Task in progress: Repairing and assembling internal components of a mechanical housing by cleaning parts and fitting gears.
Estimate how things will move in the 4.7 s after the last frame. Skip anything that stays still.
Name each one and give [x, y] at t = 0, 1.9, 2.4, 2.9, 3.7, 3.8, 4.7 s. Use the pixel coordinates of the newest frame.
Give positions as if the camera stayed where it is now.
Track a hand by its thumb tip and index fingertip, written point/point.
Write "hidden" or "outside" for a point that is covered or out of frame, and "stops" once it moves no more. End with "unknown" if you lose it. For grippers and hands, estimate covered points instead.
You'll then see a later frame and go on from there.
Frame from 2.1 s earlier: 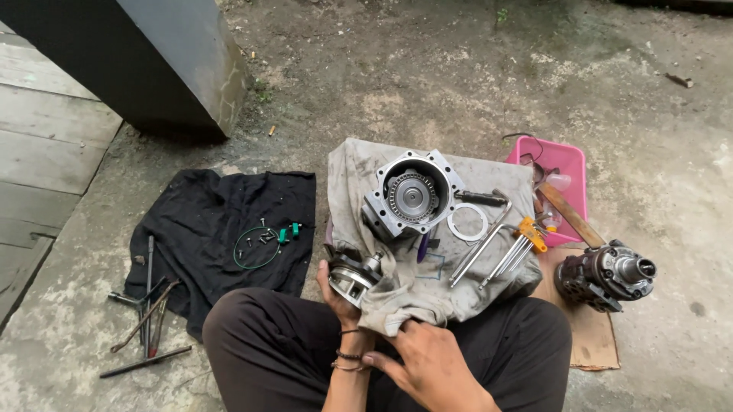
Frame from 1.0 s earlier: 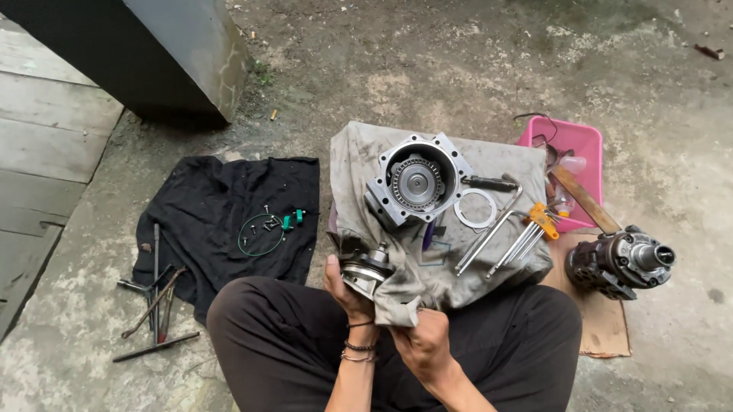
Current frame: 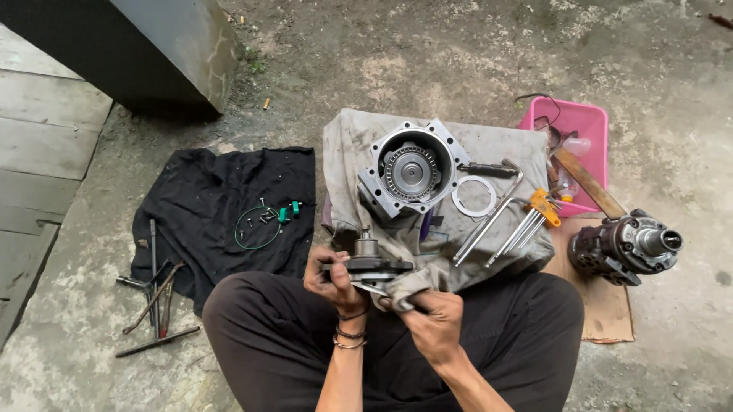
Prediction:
round metal flanged part with shaft: [366, 271] [367, 293] [361, 292] [352, 290] [346, 265] [343, 259] [356, 237]
stained grey cloth: [433, 217] [437, 200] stops
left hand: [338, 265]/[343, 263] [319, 269]/[334, 285] [315, 269]/[331, 282] [303, 271]/[326, 277] [290, 248]/[315, 253] [294, 242]/[316, 243] [249, 273]/[255, 266]

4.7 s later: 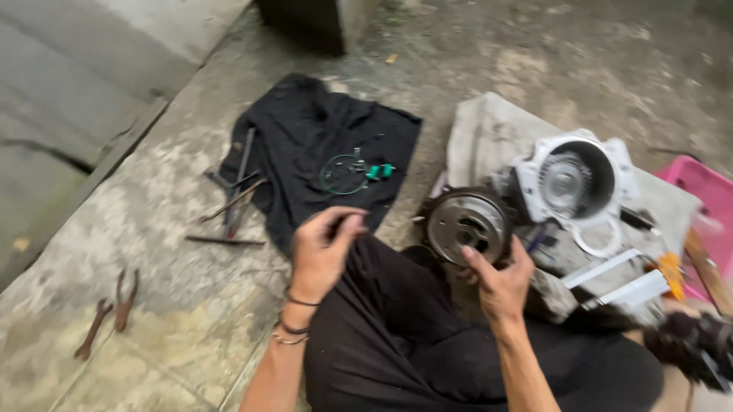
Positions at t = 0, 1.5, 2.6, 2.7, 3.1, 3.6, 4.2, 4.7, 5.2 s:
round metal flanged part with shaft: [467, 227] [448, 229] [475, 261] [471, 264] [472, 297] [469, 295] [464, 264] [452, 249] [461, 260]
red-handled wire brush: [242, 211] [254, 177] [439, 200] [442, 199] [479, 205] [494, 201] [581, 259] [504, 261] [498, 216]
bent rusty metal rod: [233, 200] [229, 183] [252, 166] stops
left hand: [357, 219]/[363, 214] [253, 200]/[255, 185] [434, 214]/[453, 225] [438, 211]/[454, 222] [467, 231]/[465, 230] [465, 232]/[473, 243] [449, 209]/[459, 230] [430, 197]/[440, 218] [457, 211]/[463, 227]
right hand: [467, 247]/[485, 239] [446, 256]/[467, 237] [461, 303]/[499, 258] [474, 312]/[502, 264] [483, 223]/[495, 207] [478, 210]/[482, 211] [572, 285]/[574, 238] [514, 289]/[506, 253] [504, 248]/[504, 237]

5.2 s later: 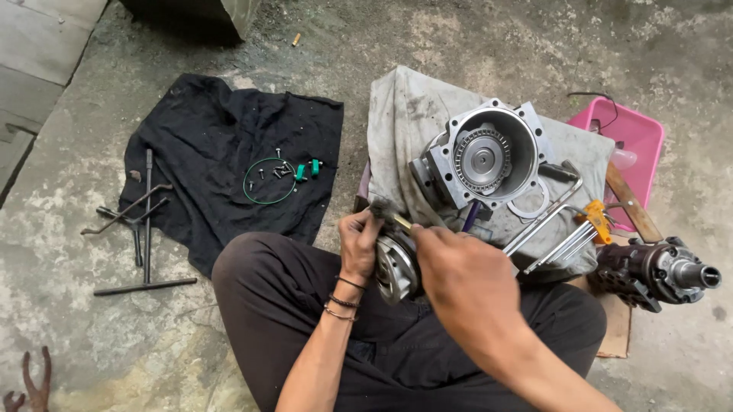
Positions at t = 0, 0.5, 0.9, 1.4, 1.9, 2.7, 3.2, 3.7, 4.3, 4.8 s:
red-handled wire brush: [410, 227] [433, 253] [452, 274] [432, 257] [441, 259] [454, 261] [442, 275] [431, 254] [450, 268] [452, 276]
left hand: [380, 212]/[391, 225] [383, 212]/[384, 238] [383, 209]/[381, 240] [377, 210]/[379, 233] [379, 207]/[384, 229] [374, 210]/[373, 236] [368, 212]/[373, 232] stops
right hand: [425, 255]/[425, 242] [453, 279]/[458, 284] [473, 285]/[465, 274] [429, 271]/[419, 257] [444, 260]/[445, 273] [437, 256]/[433, 253] [430, 272]/[432, 276] [424, 260]/[425, 260] [441, 270]/[442, 270] [437, 281]/[439, 285]

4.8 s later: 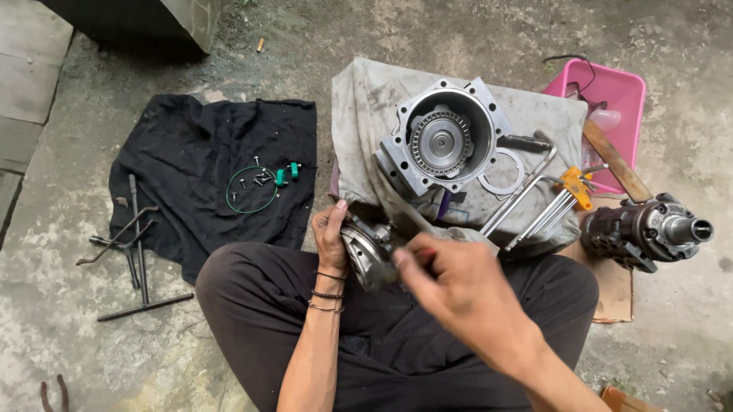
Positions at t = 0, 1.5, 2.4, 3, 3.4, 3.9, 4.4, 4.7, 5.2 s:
round metal flanged part with shaft: [369, 252] [359, 238] [364, 236] [358, 236] [362, 240] [357, 237] stops
red-handled wire brush: [415, 257] [401, 282] [399, 281] [405, 286] [419, 258] [404, 277] [402, 280] [396, 276] [412, 276]
left hand: [341, 207]/[349, 224] [329, 204]/[346, 212] [331, 204]/[350, 214] [327, 204]/[346, 211] [335, 200]/[347, 215] [328, 202]/[340, 216] [321, 207]/[335, 202] [318, 205]/[334, 203] [321, 204]/[338, 210]
right hand: [400, 264]/[403, 268] [425, 312]/[400, 290] [421, 318]/[400, 291] [406, 300]/[406, 289] [426, 243]/[421, 257] [403, 276]/[398, 276] [405, 298]/[394, 285] [406, 297]/[395, 280] [415, 287]/[409, 276]

